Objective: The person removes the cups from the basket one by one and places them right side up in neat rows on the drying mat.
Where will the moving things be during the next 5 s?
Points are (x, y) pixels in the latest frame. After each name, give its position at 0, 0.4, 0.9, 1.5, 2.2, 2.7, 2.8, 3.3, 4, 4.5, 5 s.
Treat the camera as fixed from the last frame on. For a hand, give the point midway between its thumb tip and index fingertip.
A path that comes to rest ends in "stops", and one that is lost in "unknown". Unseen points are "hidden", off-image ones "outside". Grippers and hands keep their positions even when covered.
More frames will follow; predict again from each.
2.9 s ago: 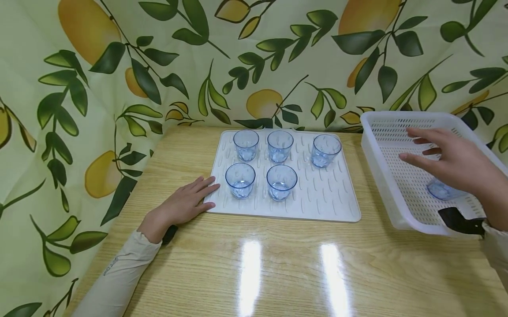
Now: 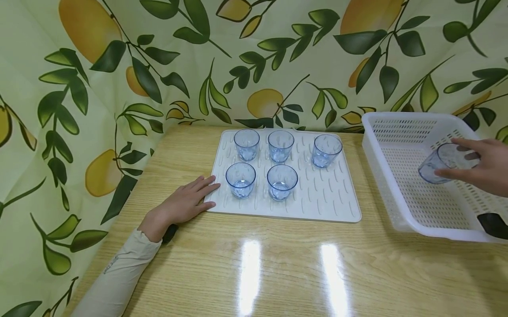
clear blue cup: (441, 163) (438, 165) (440, 172) (447, 176) (435, 182) (431, 181) (430, 180) (421, 181) (404, 183) (380, 187) (355, 190)
right hand: (458, 153) (454, 156) (457, 160) (464, 164) (450, 171) (441, 170) (442, 171) (431, 171) (408, 180) (382, 185) (354, 187)

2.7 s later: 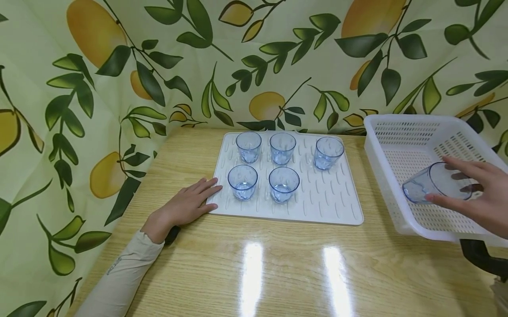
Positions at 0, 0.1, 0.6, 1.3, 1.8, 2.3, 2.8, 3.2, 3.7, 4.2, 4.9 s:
clear blue cup: (433, 183) (433, 182) (423, 183) (406, 185) (382, 189) (357, 192) (343, 193) (338, 195) (337, 194) (336, 195) hidden
right hand: (444, 173) (445, 173) (434, 173) (410, 182) (384, 187) (356, 189) (340, 190) (336, 191) stops

